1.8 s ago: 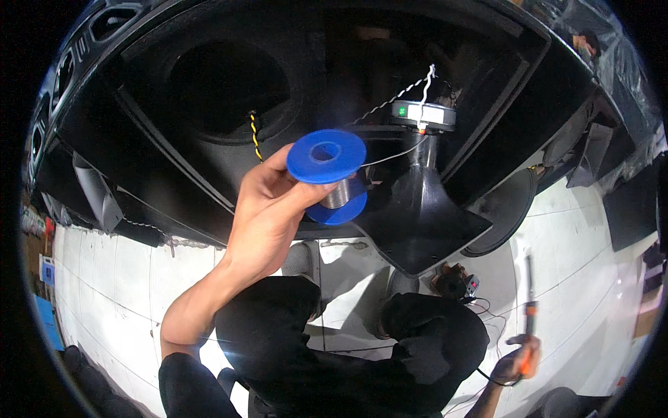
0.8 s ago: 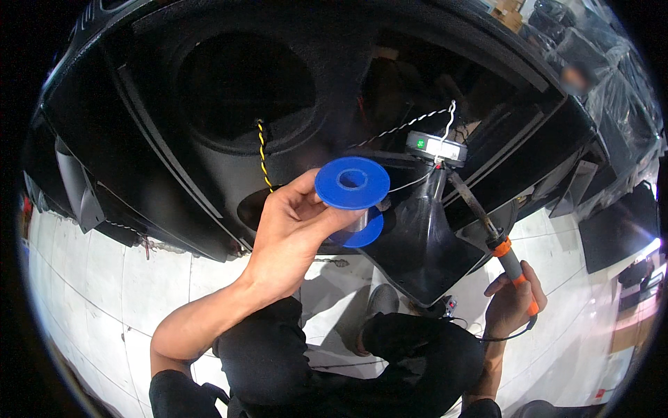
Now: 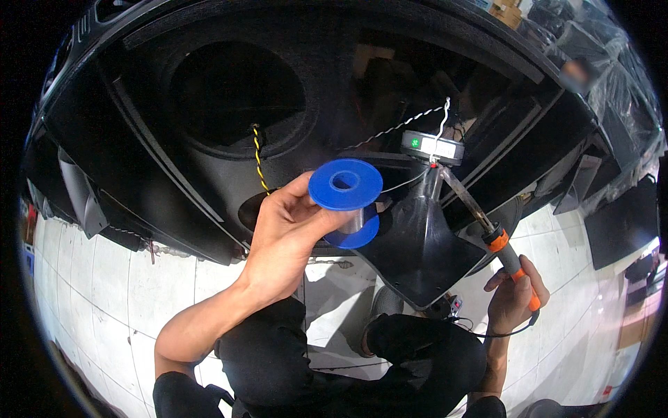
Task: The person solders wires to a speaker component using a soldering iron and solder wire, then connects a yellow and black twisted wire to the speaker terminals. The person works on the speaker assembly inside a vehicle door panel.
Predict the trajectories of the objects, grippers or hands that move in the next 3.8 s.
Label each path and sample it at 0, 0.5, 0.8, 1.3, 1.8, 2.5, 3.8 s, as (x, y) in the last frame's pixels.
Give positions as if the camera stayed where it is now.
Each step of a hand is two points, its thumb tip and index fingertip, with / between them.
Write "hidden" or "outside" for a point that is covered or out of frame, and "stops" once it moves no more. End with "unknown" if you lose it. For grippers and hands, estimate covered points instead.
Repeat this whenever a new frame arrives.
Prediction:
left hand: (351, 209)/(350, 183) (349, 212)/(350, 181) (351, 215)/(352, 182) (354, 214)/(353, 182) (353, 215)/(349, 180) (353, 224)/(350, 182) (355, 229)/(352, 192)
right hand: (523, 275)/(513, 253) (524, 277)/(512, 253) (524, 277)/(511, 252) (523, 279)/(513, 252) (517, 279)/(508, 253) (512, 286)/(510, 256) (507, 289)/(509, 266)

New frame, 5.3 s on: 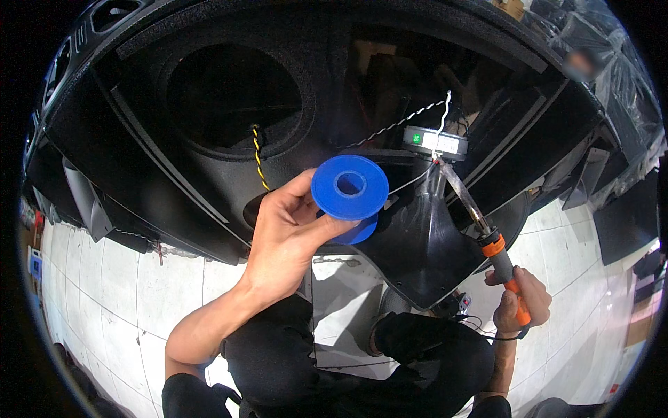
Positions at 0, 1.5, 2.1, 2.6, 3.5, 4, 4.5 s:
blue spool of solder wire: (350, 199) (352, 197) (350, 199) (348, 198) (349, 198) (350, 199) (337, 193)
left hand: (356, 218)/(352, 181) (358, 218)/(354, 180) (352, 212)/(353, 178) (348, 209)/(352, 177) (350, 209)/(354, 176) (348, 207)/(351, 175) (333, 200)/(338, 169)
right hand: (498, 291)/(508, 270) (485, 291)/(498, 275) (493, 290)/(503, 270) (515, 275)/(517, 247) (508, 280)/(513, 253) (506, 280)/(513, 255) (495, 286)/(508, 260)

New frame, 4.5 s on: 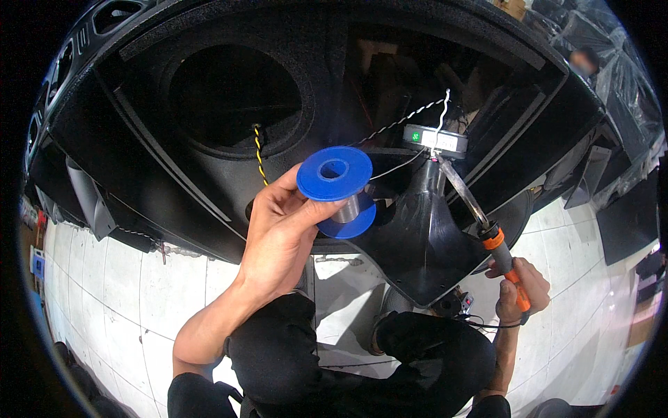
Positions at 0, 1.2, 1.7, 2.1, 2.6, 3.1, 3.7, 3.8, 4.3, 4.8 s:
blue spool of solder wire: (338, 191) (337, 190) (336, 191) (335, 191) (335, 191) (333, 190) (292, 192) (260, 185) (229, 160) (208, 171)
orange and grey soldering iron: (493, 238) (485, 244) (483, 244) (484, 244) (482, 244) (505, 257) (534, 309) (515, 325) (453, 331) (438, 312)
left hand: (334, 198)/(340, 167) (333, 199)/(338, 167) (333, 198)/(337, 167) (333, 199)/(338, 167) (332, 197)/(337, 166) (335, 197)/(336, 166) (269, 194)/(292, 164) (234, 180)/(263, 156) (215, 144)/(235, 129) (195, 160)/(215, 143)
right hand: (497, 284)/(510, 259) (480, 285)/(496, 265) (481, 283)/(496, 264) (479, 284)/(495, 265) (480, 284)/(495, 265) (498, 305)/(513, 276) (539, 340)/(539, 325) (525, 346)/(521, 338) (450, 341)/(455, 337) (419, 331)/(433, 313)

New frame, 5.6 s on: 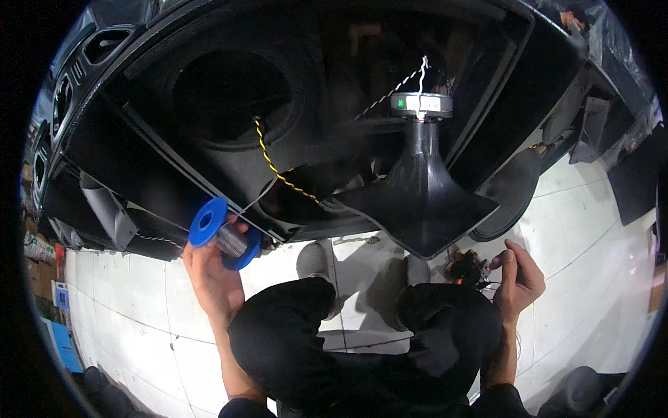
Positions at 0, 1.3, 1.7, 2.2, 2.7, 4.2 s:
blue spool of solder wire: (225, 234) hidden hidden (246, 276) (246, 276) hidden
black horn tweeter with silver driver: (421, 183) (428, 175) (419, 155) (408, 155) (416, 166) (381, 110)
left hand: (202, 237)/(213, 213) (232, 271)/(232, 263) (328, 250)/(313, 196) (371, 215)/(376, 187) (384, 221)/(394, 190) (220, 180)/(216, 166)
right hand: (504, 254)/(503, 245) (474, 218)/(467, 204) (484, 183)/(481, 169) (448, 203)/(445, 194) (433, 232)/(436, 209) (384, 283)/(385, 273)

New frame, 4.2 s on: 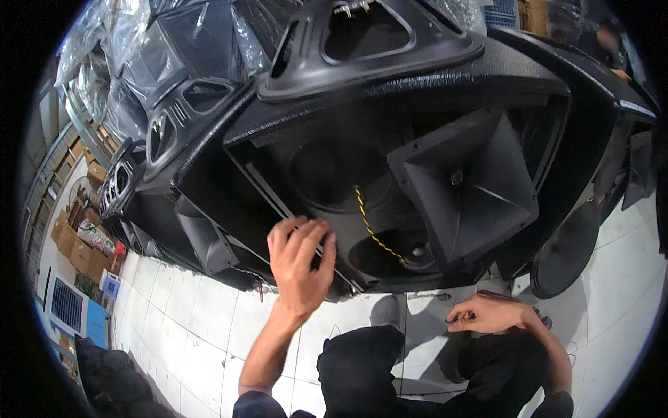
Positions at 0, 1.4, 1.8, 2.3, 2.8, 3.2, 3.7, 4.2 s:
yellow and black twisted wire: (371, 232) (371, 232) (371, 232) (392, 229) (367, 238) (364, 240) (361, 234) (374, 231)
left hand: (327, 234)/(326, 223) (312, 19)/(304, 17) (368, 253)/(374, 236) (373, 287)/(373, 280) (383, 247)/(386, 271) (379, 253)/(379, 274) (385, 263)/(386, 267) (391, 256)/(395, 268)
right hand: (450, 331)/(452, 323) (450, 66)/(458, 61) (413, 275)/(416, 268) (408, 265)/(416, 259) (385, 300)/(389, 298) (427, 369)/(428, 360) (495, 294)/(497, 290) (409, 265)/(390, 280)

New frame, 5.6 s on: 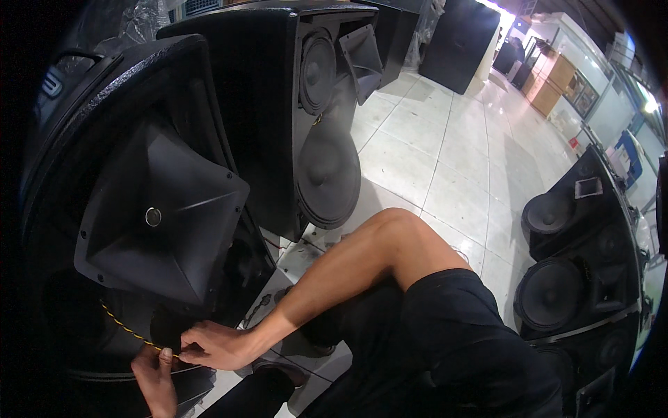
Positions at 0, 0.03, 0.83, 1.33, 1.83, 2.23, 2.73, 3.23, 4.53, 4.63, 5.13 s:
left hand: (157, 342)/(162, 353) (160, 342)/(163, 353) (165, 327)/(181, 332) (184, 335)/(190, 333) (180, 343)/(176, 340) (188, 344)/(184, 338) (181, 335)/(185, 326) (172, 332)/(185, 325) (164, 352)/(158, 345) (161, 353)/(157, 347) (166, 353)/(167, 351)
right hand: (184, 359)/(189, 355) (186, 359)/(192, 355) (221, 346)/(214, 342) (203, 342)/(205, 340) (204, 332)/(211, 333) (212, 345)/(211, 340) (218, 341)/(216, 337) (204, 333)/(198, 333) (269, 299)/(262, 291) (259, 286)/(248, 281) (237, 286)/(231, 281)

